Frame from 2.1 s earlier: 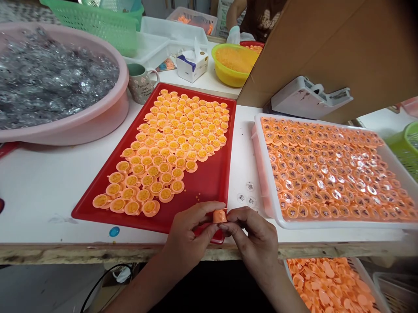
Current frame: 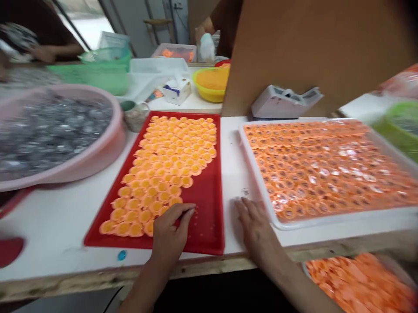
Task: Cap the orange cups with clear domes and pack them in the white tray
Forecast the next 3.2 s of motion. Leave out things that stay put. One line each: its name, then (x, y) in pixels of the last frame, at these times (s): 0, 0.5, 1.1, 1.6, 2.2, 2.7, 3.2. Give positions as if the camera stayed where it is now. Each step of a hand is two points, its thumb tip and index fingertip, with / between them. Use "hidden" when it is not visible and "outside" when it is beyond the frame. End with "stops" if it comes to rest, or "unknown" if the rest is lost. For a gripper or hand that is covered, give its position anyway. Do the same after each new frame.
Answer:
orange cup with yellow filling: (175, 201) (174, 205) (207, 220) (213, 226) (213, 226) (218, 233) (217, 232)
small clear dome: hidden hidden hidden (232, 234) (224, 233) (220, 230) (218, 231)
left hand: (190, 210)/(195, 209) (175, 207)/(173, 205) (211, 224)/(208, 217) (218, 235)/(218, 217) (220, 236)/(219, 217) (223, 240)/(230, 225) (219, 236)/(223, 230)
right hand: (247, 222)/(233, 208) (236, 219)/(232, 218) (235, 229)/(232, 225) (231, 232)/(231, 225) (226, 230)/(230, 227) (224, 231)/(224, 231) (223, 232)/(222, 238)

